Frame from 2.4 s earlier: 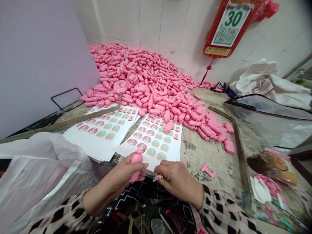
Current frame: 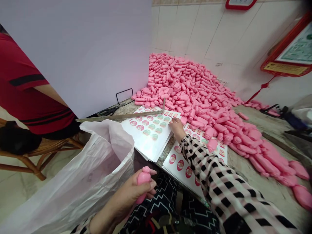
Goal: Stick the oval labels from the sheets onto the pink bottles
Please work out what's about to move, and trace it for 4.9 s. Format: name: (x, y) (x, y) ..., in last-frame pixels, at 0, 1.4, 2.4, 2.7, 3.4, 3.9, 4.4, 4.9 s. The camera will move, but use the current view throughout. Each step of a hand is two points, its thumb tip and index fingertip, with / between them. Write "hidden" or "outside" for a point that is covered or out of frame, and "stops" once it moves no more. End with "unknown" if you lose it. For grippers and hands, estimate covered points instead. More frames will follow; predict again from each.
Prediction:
small pink bottle: (143, 184) (216, 202) (215, 211) (216, 213) (218, 212) (212, 189) (212, 192) (211, 194)
pink oval label: hidden (222, 190) (222, 190) (222, 190) (230, 189) (225, 191) (214, 193) (211, 195)
left hand: (157, 181)/(157, 174) (225, 212)/(223, 202) (212, 210)/(226, 202) (215, 212)/(228, 205) (216, 213)/(231, 204) (211, 167)/(222, 181) (207, 167)/(224, 183) (210, 170)/(223, 183)

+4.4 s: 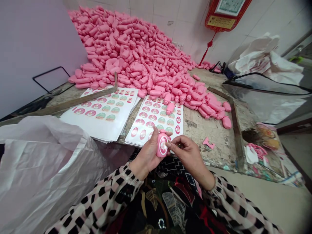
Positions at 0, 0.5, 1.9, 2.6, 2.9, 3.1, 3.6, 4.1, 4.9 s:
small pink bottle: (170, 109) (170, 109) (170, 109) (169, 110) (171, 110) (174, 138) (169, 147) (178, 141) (178, 142)
left hand: (156, 127)/(171, 134) (159, 129)/(171, 135) (182, 153)/(183, 149) (180, 153)/(181, 150) (173, 149)/(174, 145) (174, 145)/(167, 132) (180, 152)/(177, 146) (180, 147)/(181, 137) (181, 148)/(182, 136)
right hand: (170, 144)/(172, 147) (170, 148)/(173, 147) (209, 182)/(205, 176) (173, 112)/(171, 110) (172, 115)/(171, 111) (176, 130)/(173, 124) (187, 128)/(184, 128) (184, 127)/(184, 128) (183, 129)/(183, 130)

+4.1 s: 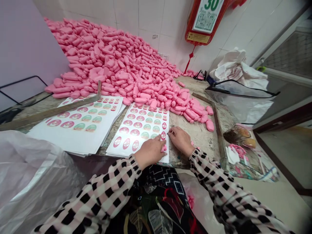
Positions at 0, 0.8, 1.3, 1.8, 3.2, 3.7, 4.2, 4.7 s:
small pink bottle: (163, 148) (164, 149) (164, 148) (160, 146) (149, 150) (168, 158) (204, 202) hidden
pink oval label: (163, 135) (163, 135) (163, 136) (166, 130) (150, 150) (170, 160) hidden hidden
left hand: (165, 155)/(166, 144) (166, 155)/(168, 142) (167, 156)/(168, 142) (167, 149)/(167, 139) (144, 131)/(159, 133) (174, 161)/(173, 143) (179, 180)/(181, 159) (178, 178)/(180, 162)
right hand: (170, 133)/(170, 134) (169, 136)/(169, 137) (167, 135)/(169, 136) (169, 129)/(173, 132) (155, 145)/(157, 146) (172, 151)/(171, 152) (204, 201)/(203, 197) (196, 127)/(196, 126)

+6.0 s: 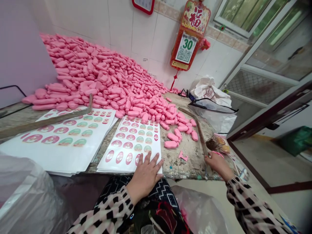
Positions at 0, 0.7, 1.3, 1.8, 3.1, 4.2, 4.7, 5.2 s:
L-shaped metal bar: (202, 140) (203, 161) (205, 153) (202, 143) stops
small pink bottle: hidden hidden hidden hidden (148, 168) (153, 139) stops
small pink bottle: (171, 144) (171, 144) (171, 144) (171, 144) (166, 147) (170, 154) stops
left hand: (162, 175)/(164, 161) (163, 175)/(164, 162) (163, 175)/(164, 162) (164, 176)/(165, 162) (159, 171)/(157, 164) (156, 143)/(153, 140) (157, 145)/(156, 135) (157, 145)/(156, 134)
right hand: (207, 158)/(207, 160) (212, 191)/(207, 181) (211, 178)/(208, 171) (181, 139)/(180, 135) (169, 151)/(167, 145) (161, 135)/(161, 137) stops

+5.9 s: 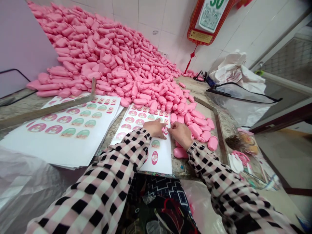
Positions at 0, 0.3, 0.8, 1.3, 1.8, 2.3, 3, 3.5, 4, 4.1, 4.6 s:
small pink bottle: (159, 128) (157, 127) (152, 124) (148, 149) (147, 150) (147, 150) (159, 162) (204, 185) hidden hidden hidden
pink oval label: (165, 131) (166, 130) (169, 131) (149, 152) (147, 153) (149, 151) (160, 162) (204, 190) hidden hidden hidden
left hand: (166, 140)/(167, 124) (167, 140)/(166, 124) (162, 125)/(161, 124) (141, 129)/(161, 135) (140, 130)/(160, 136) (140, 130)/(159, 137) (167, 165)/(166, 153) (186, 206)/(182, 168) (185, 206)/(187, 181) (186, 206)/(188, 183) (170, 188)/(173, 175)
right hand: (170, 129)/(172, 130) (170, 128)/(172, 130) (174, 131)/(177, 134) (156, 151)/(161, 152) (152, 152)/(159, 154) (155, 151)/(160, 154) (165, 155)/(165, 157) (207, 189)/(205, 179) (206, 207)/(198, 198) (203, 187)/(195, 177) (191, 162)/(185, 152)

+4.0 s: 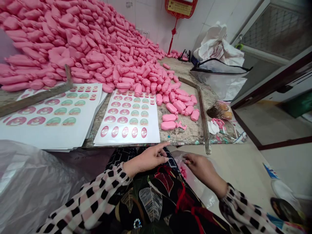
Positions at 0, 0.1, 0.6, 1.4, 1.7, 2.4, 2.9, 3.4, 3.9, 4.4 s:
small pink bottle: (169, 125) (169, 125) (165, 124) (138, 148) (143, 151) (143, 152) (145, 151) (144, 151) (123, 148) (125, 148)
pink oval label: (144, 133) (144, 133) (144, 133) (144, 133) (144, 133) (144, 133) (144, 133) (144, 128) (132, 140) (126, 148)
left hand: (169, 160)/(172, 145) (169, 160)/(172, 146) (156, 150)/(159, 142) (144, 151)/(143, 148) (141, 154)/(147, 140) (141, 154)/(148, 140) (144, 153)/(149, 137) (143, 153)/(149, 140) (114, 132)/(130, 135) (115, 133)/(132, 135)
right hand: (188, 161)/(183, 158) (184, 147)/(178, 142) (174, 131)/(169, 124) (152, 128)/(152, 129) (150, 128)/(151, 129) (150, 130)/(150, 132) (147, 131)/(151, 134) (147, 127)/(152, 129) (137, 137)/(142, 138) (130, 144)/(135, 145)

